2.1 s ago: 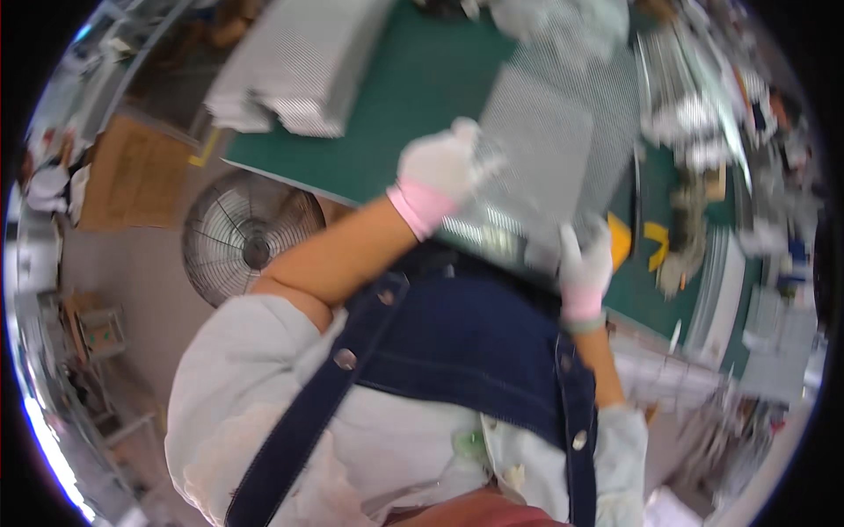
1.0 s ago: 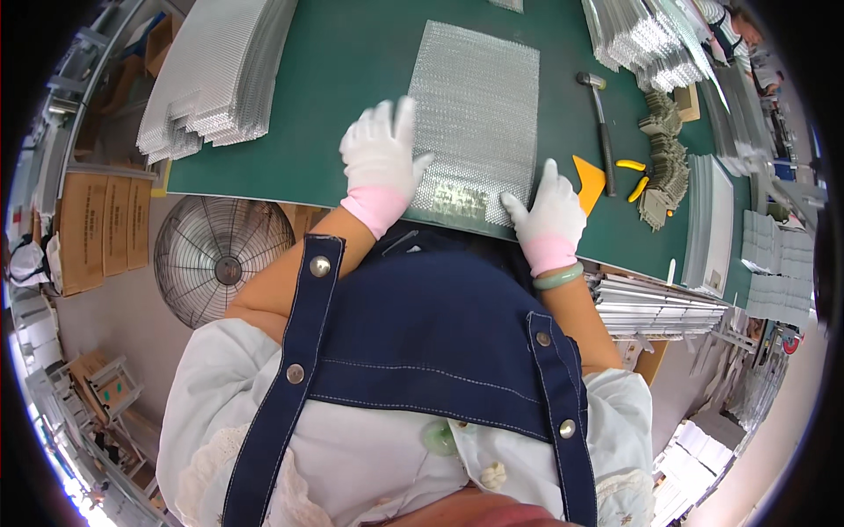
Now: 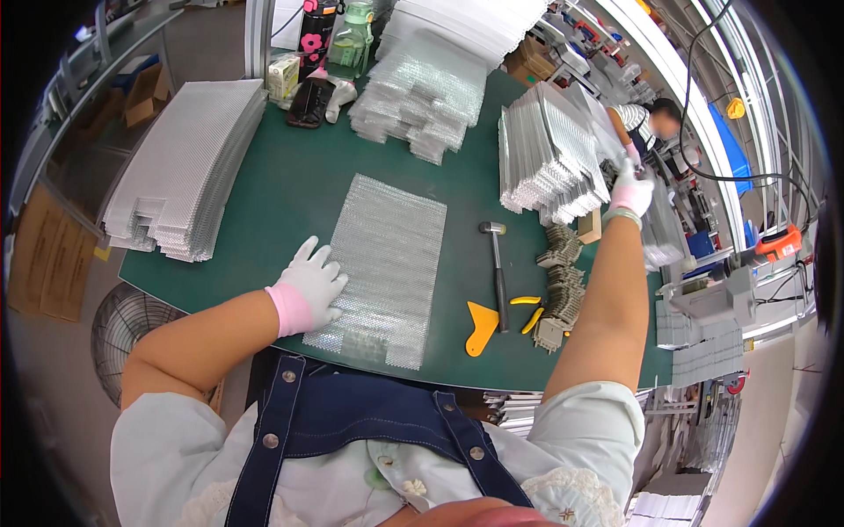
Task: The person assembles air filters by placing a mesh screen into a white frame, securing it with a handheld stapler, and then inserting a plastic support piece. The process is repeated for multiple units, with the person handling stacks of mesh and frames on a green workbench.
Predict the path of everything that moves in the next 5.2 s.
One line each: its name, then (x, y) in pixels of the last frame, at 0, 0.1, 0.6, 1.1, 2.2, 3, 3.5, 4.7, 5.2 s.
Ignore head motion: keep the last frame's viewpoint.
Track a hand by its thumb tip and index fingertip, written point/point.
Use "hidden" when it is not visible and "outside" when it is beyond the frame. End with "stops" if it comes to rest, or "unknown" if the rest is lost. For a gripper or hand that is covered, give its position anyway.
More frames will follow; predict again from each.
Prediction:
silver wire mesh sheet: (591, 129) (608, 134) (353, 172) (401, 271) (384, 274) (378, 272) (374, 281) stops
gray-green plastic latch piece: hidden hidden hidden hidden (544, 340) (544, 340) (562, 330) (364, 382) (356, 378)
left hand: (337, 313)/(341, 277) (337, 314)/(341, 277) (455, 289)/(453, 230) (344, 313)/(321, 279) (349, 294)/(317, 276) (349, 341)/(338, 315) (346, 376)/(342, 351) (335, 355)/(346, 356) (325, 355)/(343, 353)
right hand: (626, 154)/(642, 166) (646, 159)/(660, 173) (436, 303)/(454, 257) (434, 334)/(464, 309) (403, 324)/(439, 311) (390, 345)/(404, 340) (541, 323)/(556, 319) (381, 374)/(375, 367) (375, 372)/(360, 370)

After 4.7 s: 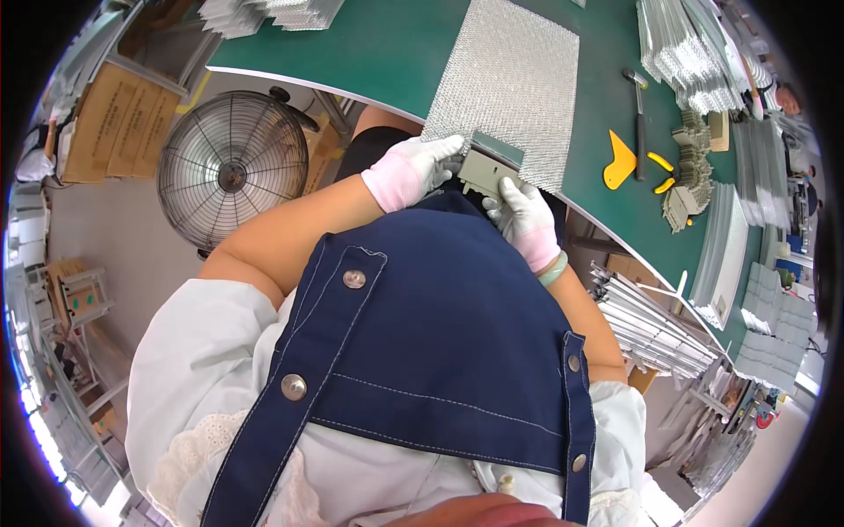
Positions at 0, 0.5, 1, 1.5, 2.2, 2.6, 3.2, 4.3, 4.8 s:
silver wire mesh sheet: (508, 86) (508, 86) (508, 86) (508, 86) (508, 86) (520, 88) (519, 111) stops
gray-green plastic latch piece: (487, 175) (477, 171) (478, 168) (479, 167) (494, 168) (495, 162) (507, 187) (512, 179) (511, 189)
left hand: (458, 137)/(469, 146) (446, 137)/(465, 144) (449, 141)/(461, 149) (455, 154)/(451, 164) (459, 155)/(452, 172) (499, 128)/(527, 102) (509, 157)/(531, 127) (522, 147)/(543, 121) (521, 157)/(541, 128)
right hand: (506, 178)/(496, 175) (498, 173)/(479, 174) (494, 171)/(481, 176) (524, 170)/(505, 168) (533, 186)/(502, 196) (499, 160)/(472, 171) (507, 185)/(485, 194) (512, 177)/(488, 182) (511, 188)/(489, 193)

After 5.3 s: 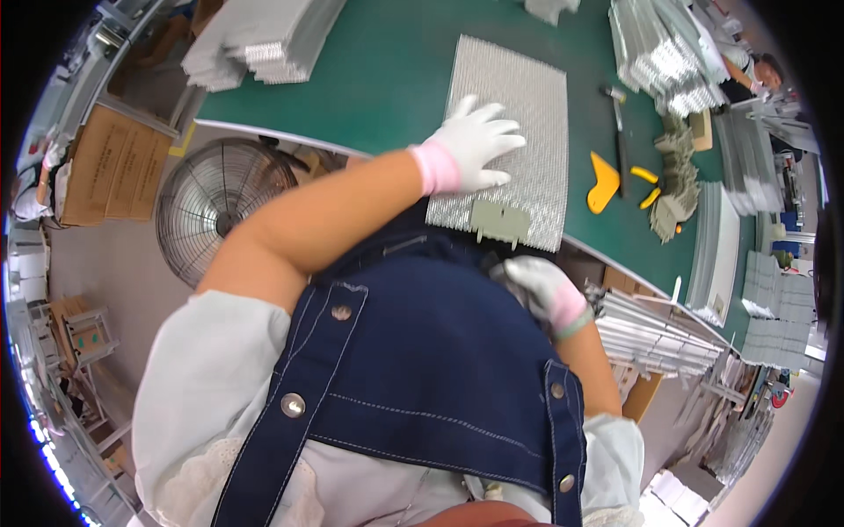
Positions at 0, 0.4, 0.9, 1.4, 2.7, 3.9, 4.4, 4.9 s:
silver wire mesh sheet: (506, 137) (506, 134) (514, 130) (521, 129) (520, 128) (541, 119) stops
gray-green plastic latch piece: (500, 220) (493, 214) (485, 201) (491, 198) (499, 196) (557, 195) stops
left hand: (502, 176)/(521, 141) (463, 63)/(469, 72) (475, 88)/(457, 66) (482, 93)/(468, 65) (480, 105)/(458, 76) (472, 129)/(477, 94) (479, 121)/(479, 86) (480, 114)/(482, 80)
right hand: (509, 265)/(496, 278) (545, 157)/(568, 154) (545, 160)/(570, 158) (549, 160)/(582, 164) (540, 158)/(566, 154) (710, 297)/(727, 299) (745, 248)/(754, 245) (738, 316)/(747, 312)

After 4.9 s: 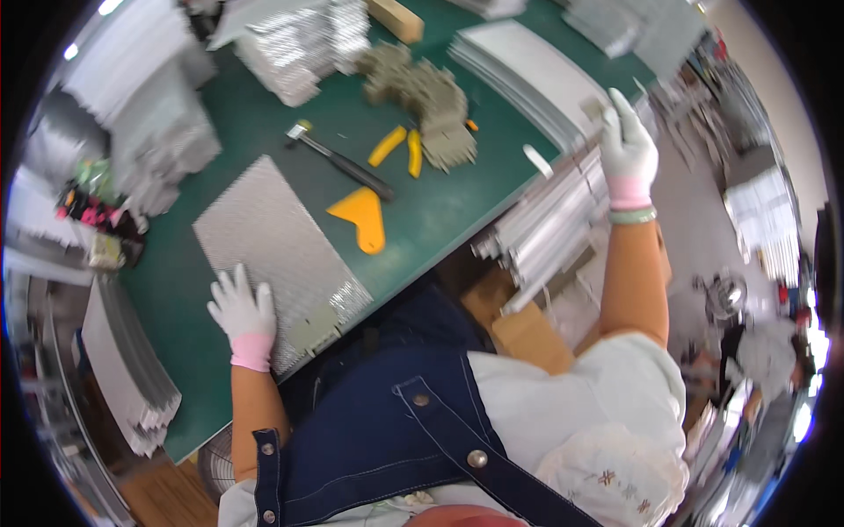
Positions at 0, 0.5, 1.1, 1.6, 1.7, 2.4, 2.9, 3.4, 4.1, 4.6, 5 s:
white metal frame strip: hidden hidden hidden hidden hidden (581, 211) (531, 228) (375, 345) (345, 352) (367, 380) (368, 387)
left hand: (262, 287)/(236, 267) (265, 287)/(237, 267) (276, 282)/(260, 255) (425, 270)/(419, 256) (432, 282)/(413, 263) (460, 296)/(440, 249) (370, 339)/(378, 318) (283, 412)/(259, 378) (251, 338)/(241, 332) (310, 390)/(311, 387) (312, 399)/(316, 408)
right hand: (607, 111)/(612, 92) (532, 257)/(546, 256) (526, 249)/(527, 251) (528, 254)/(526, 257) (525, 256)/(521, 255) (522, 247)/(509, 250) (538, 211)/(511, 214) (468, 249)/(455, 250) (356, 264)/(348, 248) (386, 318)/(391, 290) (396, 333)/(400, 325)

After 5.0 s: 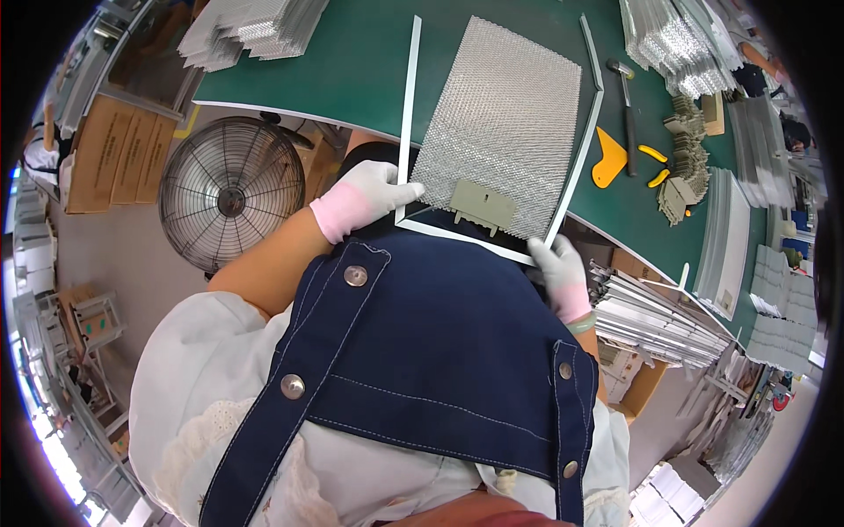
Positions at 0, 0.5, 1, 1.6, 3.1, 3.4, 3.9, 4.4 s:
silver wire mesh sheet: (501, 126) (501, 126) (501, 126) (501, 126) (497, 115) (505, 118) (498, 137) (503, 146)
gray-green plastic latch piece: (483, 206) (483, 206) (483, 206) (483, 206) (486, 194) (490, 187) (480, 200) (479, 200)
white metal frame strip: (466, 241) (468, 231) (467, 239) (467, 232) (462, 238) (469, 228) (473, 223) (467, 219)
left hand: (421, 193)/(404, 202) (424, 178)/(414, 188) (420, 182)/(422, 188) (421, 176)/(429, 174) (417, 185)/(434, 178) (430, 157)/(436, 153) (429, 164)/(436, 155) (444, 162)/(448, 161)
right hand: (533, 239)/(532, 238) (536, 230)/(533, 235) (534, 236)/(527, 238) (534, 221)/(529, 212) (539, 215)/(528, 209) (544, 209)/(539, 205) (530, 218)/(535, 206) (532, 206)/(519, 198)

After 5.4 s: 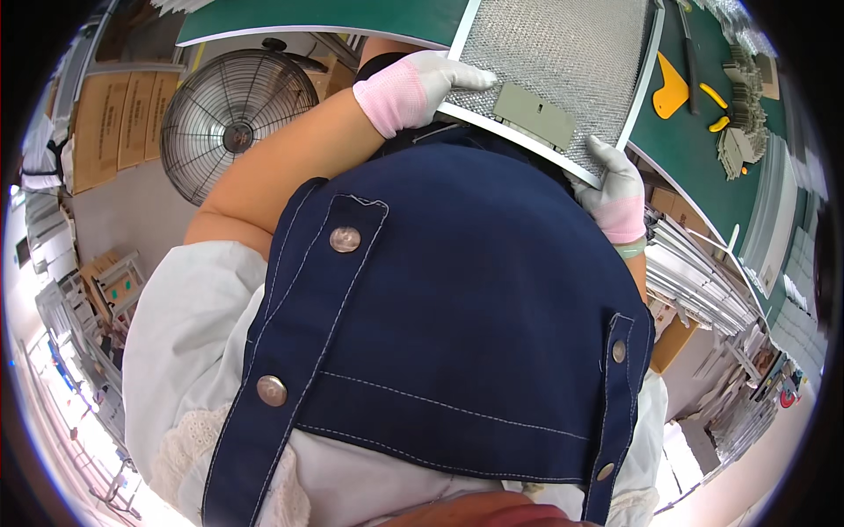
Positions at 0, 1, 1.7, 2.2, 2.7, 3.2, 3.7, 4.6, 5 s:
silver wire mesh sheet: (551, 63) (547, 64) (549, 62) (545, 60) (546, 58) (547, 43) (551, 41) (556, 48) (552, 38)
gray-green plastic latch piece: (533, 116) (534, 115) (529, 116) (525, 117) (530, 121) (519, 132) (516, 133) (519, 149) (514, 141)
white metal frame strip: (521, 140) (519, 140) (516, 136) (514, 138) (519, 140) (511, 154) (504, 156) (508, 171) (504, 167)
left hand: (482, 90)/(490, 85) (481, 82)/(490, 69) (487, 79)/(494, 77) (482, 88)/(489, 89) (469, 122)/(491, 97) (471, 65)/(474, 73) (459, 60)/(453, 55) (452, 111)/(449, 121) (455, 61)/(473, 69)
right hand: (595, 136)/(588, 126) (596, 133)/(587, 121) (584, 137)/(573, 129) (573, 145)/(558, 145) (591, 132)/(577, 130) (596, 139)/(582, 138) (594, 134)/(579, 117) (609, 134)/(598, 122) (611, 128)/(600, 109)

